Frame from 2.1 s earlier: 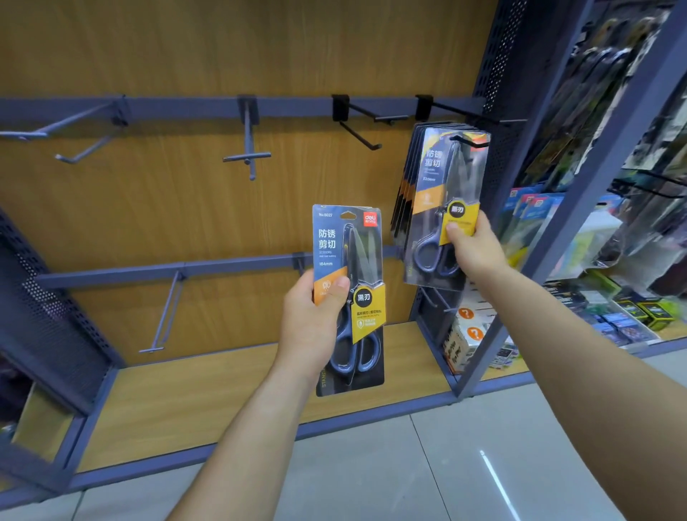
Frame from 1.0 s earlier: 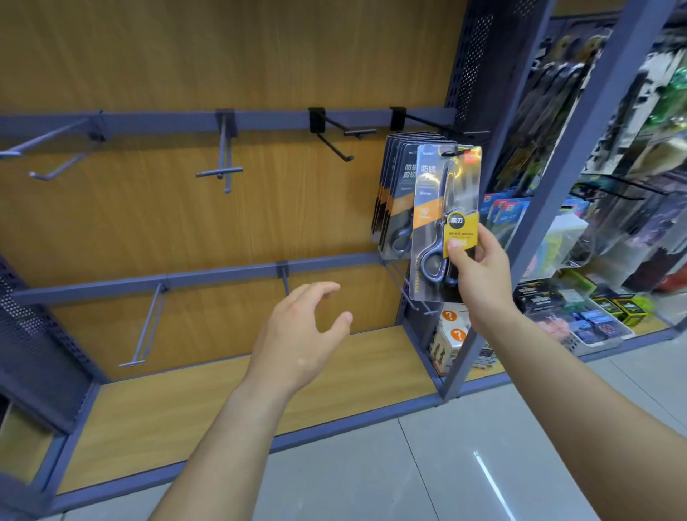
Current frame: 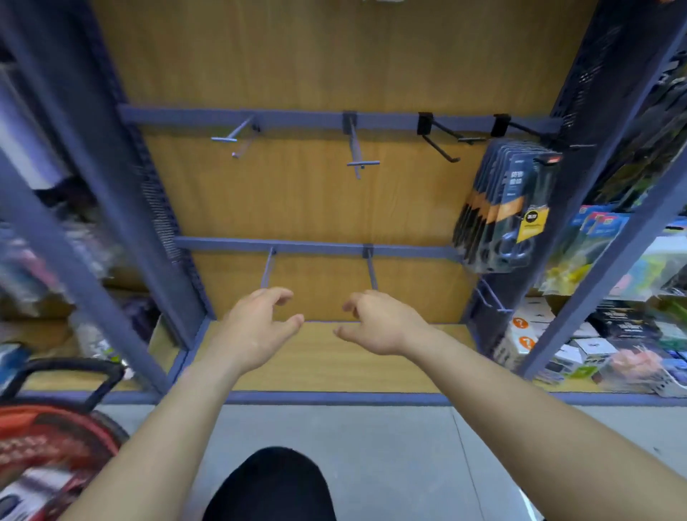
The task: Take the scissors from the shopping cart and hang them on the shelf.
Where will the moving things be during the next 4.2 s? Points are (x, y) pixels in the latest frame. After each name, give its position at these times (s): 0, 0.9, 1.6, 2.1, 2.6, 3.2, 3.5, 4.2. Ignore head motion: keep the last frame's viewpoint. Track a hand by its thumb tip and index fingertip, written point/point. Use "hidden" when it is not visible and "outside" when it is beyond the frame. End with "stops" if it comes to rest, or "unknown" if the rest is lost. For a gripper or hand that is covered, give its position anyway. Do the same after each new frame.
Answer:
left hand: (303, 315)/(293, 293) outside outside outside outside outside outside outside
right hand: (332, 327)/(345, 308) outside outside outside outside/(21, 512) outside/(10, 505) outside/(9, 499) outside

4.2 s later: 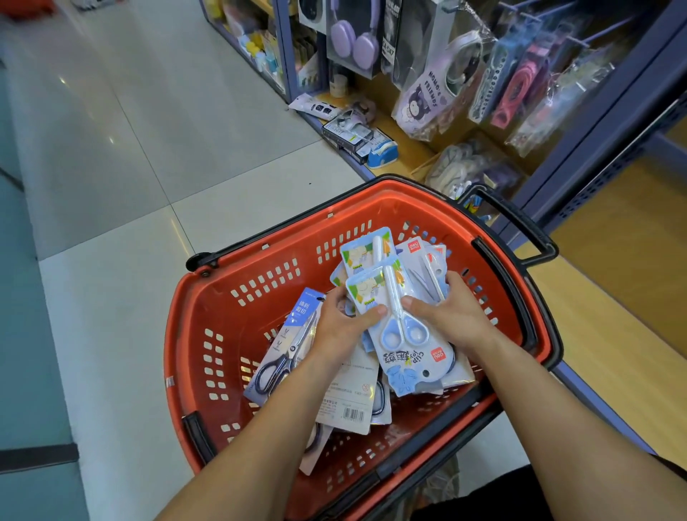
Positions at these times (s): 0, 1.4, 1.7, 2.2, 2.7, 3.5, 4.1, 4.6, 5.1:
light blue children's scissors pack: hidden hidden (480, 268) (469, 285) (506, 318) outside hidden hidden hidden
light blue children's scissors pack: (399, 328) (339, 276) (366, 300) (403, 302) (386, 301) (592, 265) outside outside outside
light blue children's scissors pack: (370, 256) (429, 305) (425, 295) hidden hidden hidden hidden hidden hidden
blue-white pack of black scissors: (451, 360) (418, 376) (413, 369) (403, 382) (402, 384) (554, 374) outside outside outside
left hand: (391, 308)/(358, 287) (340, 274)/(317, 257) (367, 297)/(363, 276) (397, 295)/(379, 271) (390, 293)/(384, 281) (615, 248)/(594, 223) unknown
right hand: (402, 301)/(423, 277) (446, 290)/(451, 279) (441, 279)/(447, 270) (436, 278)/(434, 266) (498, 248)/(474, 260) outside unknown

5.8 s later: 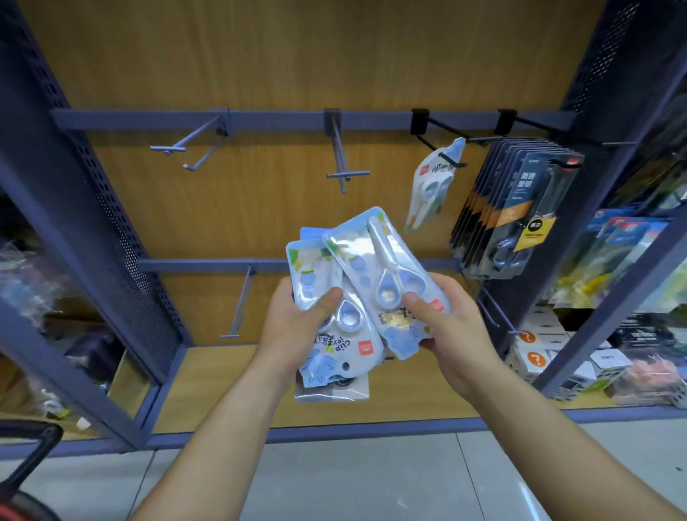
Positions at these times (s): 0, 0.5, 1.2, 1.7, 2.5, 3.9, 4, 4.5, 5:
light blue children's scissors pack: (386, 281) (429, 336) (398, 338) (461, 247) (434, 206) (436, 199) stops
light blue children's scissors pack: (331, 314) (321, 318) (347, 330) (347, 314) (341, 310) (399, 316) (402, 328) (403, 362) (398, 313)
light blue children's scissors pack: hidden hidden hidden hidden hidden (321, 289) (321, 290) (369, 297) (343, 286)
blue-white pack of black scissors: (333, 389) (303, 394) (332, 411) (328, 393) (328, 392) (318, 369) (311, 372) (331, 400) (340, 381)
left hand: (337, 289)/(327, 279) (326, 299)/(313, 283) (373, 321)/(349, 295) (352, 299)/(332, 279) (351, 295)/(331, 276) (324, 296)/(315, 275) (323, 297)/(312, 275) (364, 332)/(354, 297) (353, 306)/(334, 276)
right hand: (405, 295)/(408, 281) (464, 299)/(449, 287) (399, 292)/(418, 285) (471, 249)/(475, 235) (439, 210)/(445, 229) (429, 300)/(426, 284) (433, 306)/(434, 284) (421, 300)/(438, 281) (398, 308)/(410, 288)

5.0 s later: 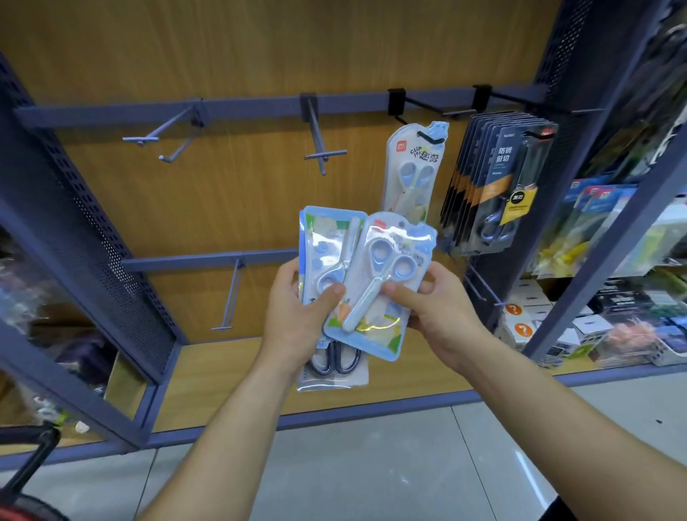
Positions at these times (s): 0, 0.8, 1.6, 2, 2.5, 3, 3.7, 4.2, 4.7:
light blue children's scissors pack: (381, 285) (417, 187) (408, 176) (408, 176) (408, 176) (408, 176) (408, 176) hidden hidden
light blue children's scissors pack: (330, 269) (332, 268) (372, 274) (397, 309) (369, 290) (403, 263) (438, 210) (428, 192) (418, 178)
blue-white pack of black scissors: (333, 360) (325, 344) (326, 309) (333, 321) (330, 304) (350, 313) (332, 291) (329, 289) (333, 285)
left hand: (341, 287)/(321, 259) (333, 275)/(314, 251) (336, 279)/(316, 260) (347, 306)/(332, 279) (338, 288)/(319, 265) (359, 295)/(340, 272) (335, 280)/(321, 258) (333, 276)/(318, 253) (336, 274)/(322, 260)
right hand: (384, 286)/(395, 267) (428, 190)/(435, 201) (401, 278)/(400, 272) (421, 277)/(430, 257) (427, 258)/(438, 251) (408, 258)/(422, 244) (452, 204)/(462, 193) (440, 184)/(451, 182) (359, 286)/(364, 280)

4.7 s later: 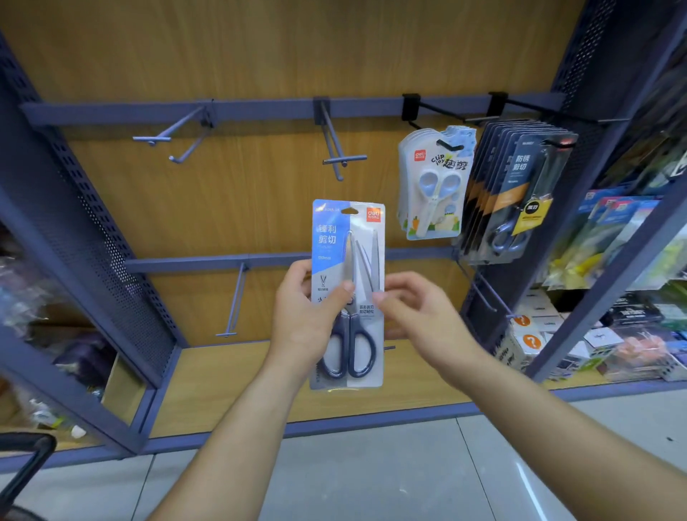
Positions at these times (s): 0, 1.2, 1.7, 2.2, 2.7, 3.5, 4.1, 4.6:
blue-white pack of black scissors: (348, 294) (340, 200) (337, 213) stops
left hand: (349, 282)/(335, 267) (295, 294)/(283, 274) (41, 469)/(22, 423) outside outside outside outside outside
right hand: (373, 295)/(377, 289) (342, 258)/(361, 249) (119, 436)/(147, 377) outside outside outside outside outside

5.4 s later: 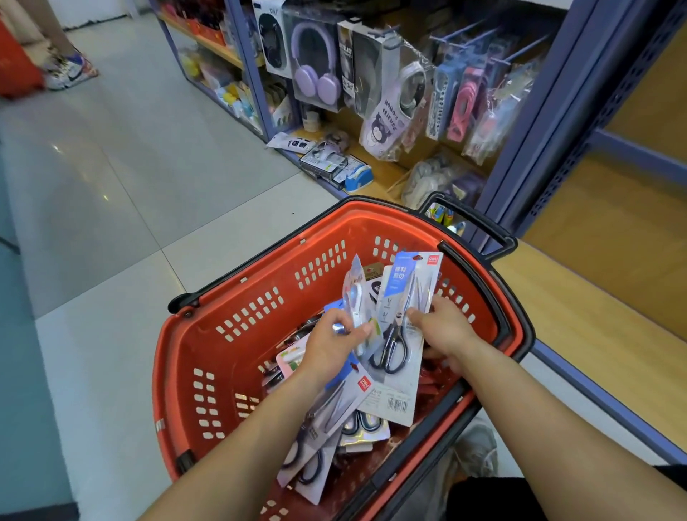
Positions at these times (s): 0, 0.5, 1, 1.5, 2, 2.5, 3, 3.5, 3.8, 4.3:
white-backed scissors pack with barcode: (395, 360) (397, 364) (420, 341) (433, 337) (683, 370) outside outside outside outside outside
small blue-white pack of black scissors: (403, 317) (415, 242) (461, 218) (468, 182) outside outside outside outside outside outside
light blue children's scissors pack: (361, 309) (398, 304) (430, 288) (446, 274) outside outside outside outside outside outside
bunch of blue-white scissors packs: (322, 424) (322, 424) (313, 414) (325, 342) outside hidden outside outside outside outside
left hand: (367, 325)/(352, 331) (364, 329)/(353, 304) (334, 396)/(320, 383) (322, 290)/(313, 270) (600, 217)/(630, 191) outside outside outside outside outside
right hand: (409, 307)/(402, 303) (398, 300)/(402, 285) (436, 283)/(440, 263) (459, 266)/(451, 251) outside outside outside outside unknown

